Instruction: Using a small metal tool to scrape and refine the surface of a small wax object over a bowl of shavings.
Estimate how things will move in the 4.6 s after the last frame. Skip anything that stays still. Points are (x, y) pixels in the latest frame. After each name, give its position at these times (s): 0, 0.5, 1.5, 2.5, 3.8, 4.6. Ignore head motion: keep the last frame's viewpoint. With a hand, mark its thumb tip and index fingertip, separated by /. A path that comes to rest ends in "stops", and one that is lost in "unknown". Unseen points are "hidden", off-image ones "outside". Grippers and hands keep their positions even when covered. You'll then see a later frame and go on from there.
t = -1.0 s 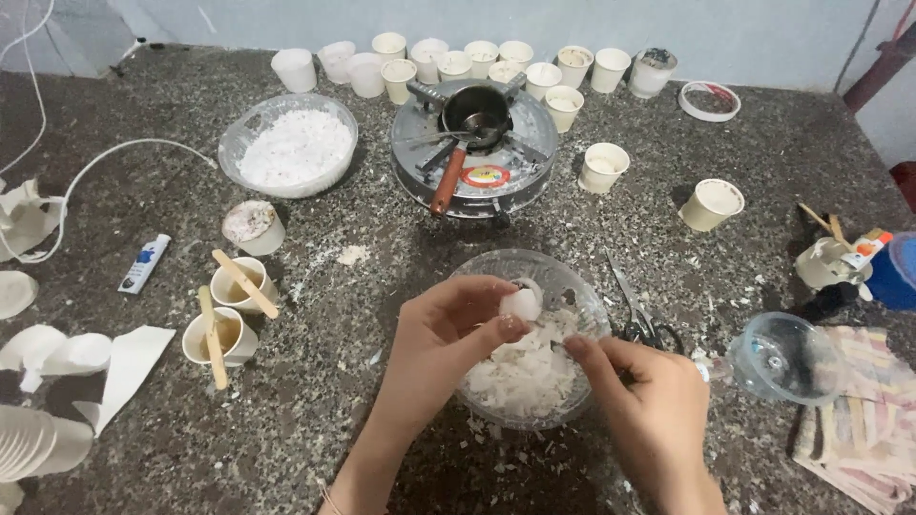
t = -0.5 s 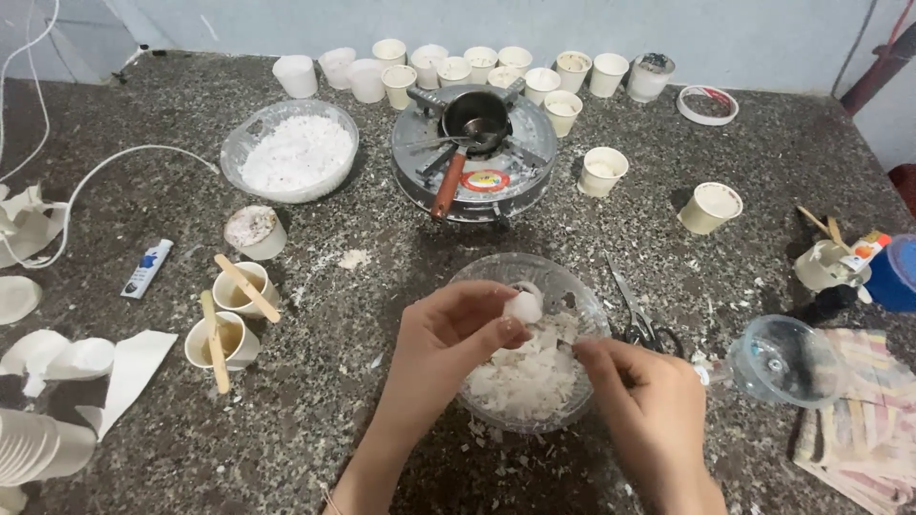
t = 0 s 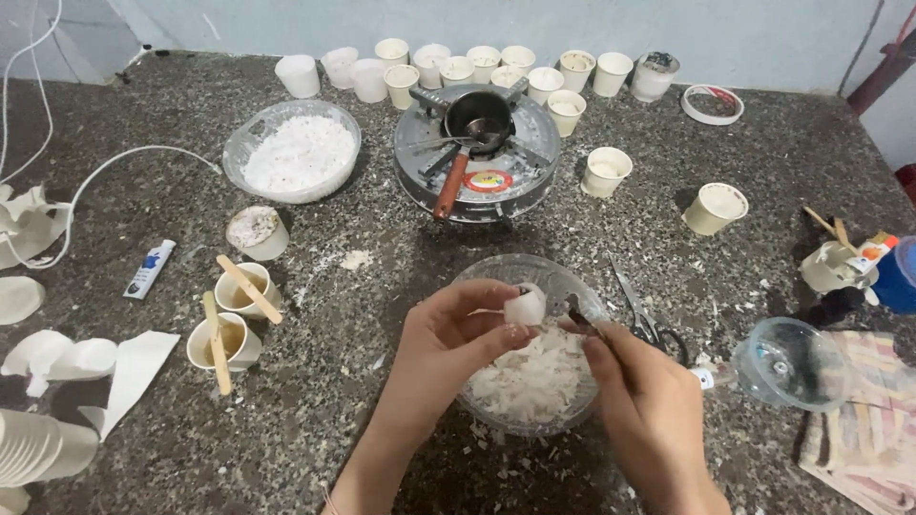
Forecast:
small white wax piece: (525, 306) (521, 322) (541, 335) (523, 318) (525, 316) (530, 343)
small metal scraping blade: (578, 318) (563, 327) (555, 357) (564, 308) (552, 315) (552, 353)
left hand: (527, 335)/(521, 302) (528, 338)/(517, 312) (541, 355)/(549, 323) (528, 332)/(534, 302) (527, 336)/(533, 298) (535, 364)/(532, 326)
right hand: (591, 342)/(575, 330) (574, 365)/(559, 324) (564, 379)/(555, 322) (586, 355)/(571, 301) (588, 353)/(561, 313) (566, 377)/(546, 322)

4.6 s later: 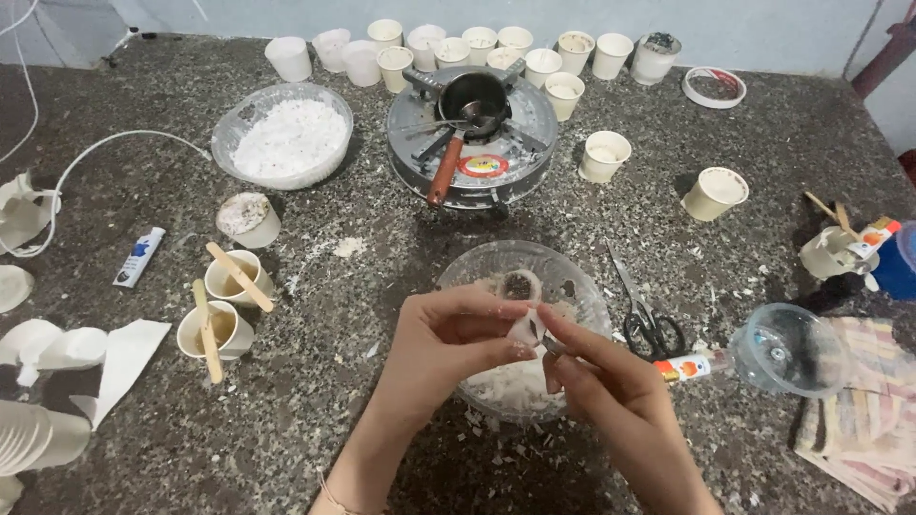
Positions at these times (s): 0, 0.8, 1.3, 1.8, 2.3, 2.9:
left hand: (530, 351)/(527, 313) (528, 334)/(531, 298) (526, 336)/(529, 298) (530, 338)/(531, 303) (532, 342)/(533, 315) (548, 357)/(551, 326)
right hand: (562, 364)/(542, 309) (576, 352)/(548, 330) (565, 357)/(547, 304) (557, 364)/(546, 303) (559, 356)/(541, 311) (564, 346)/(546, 307)

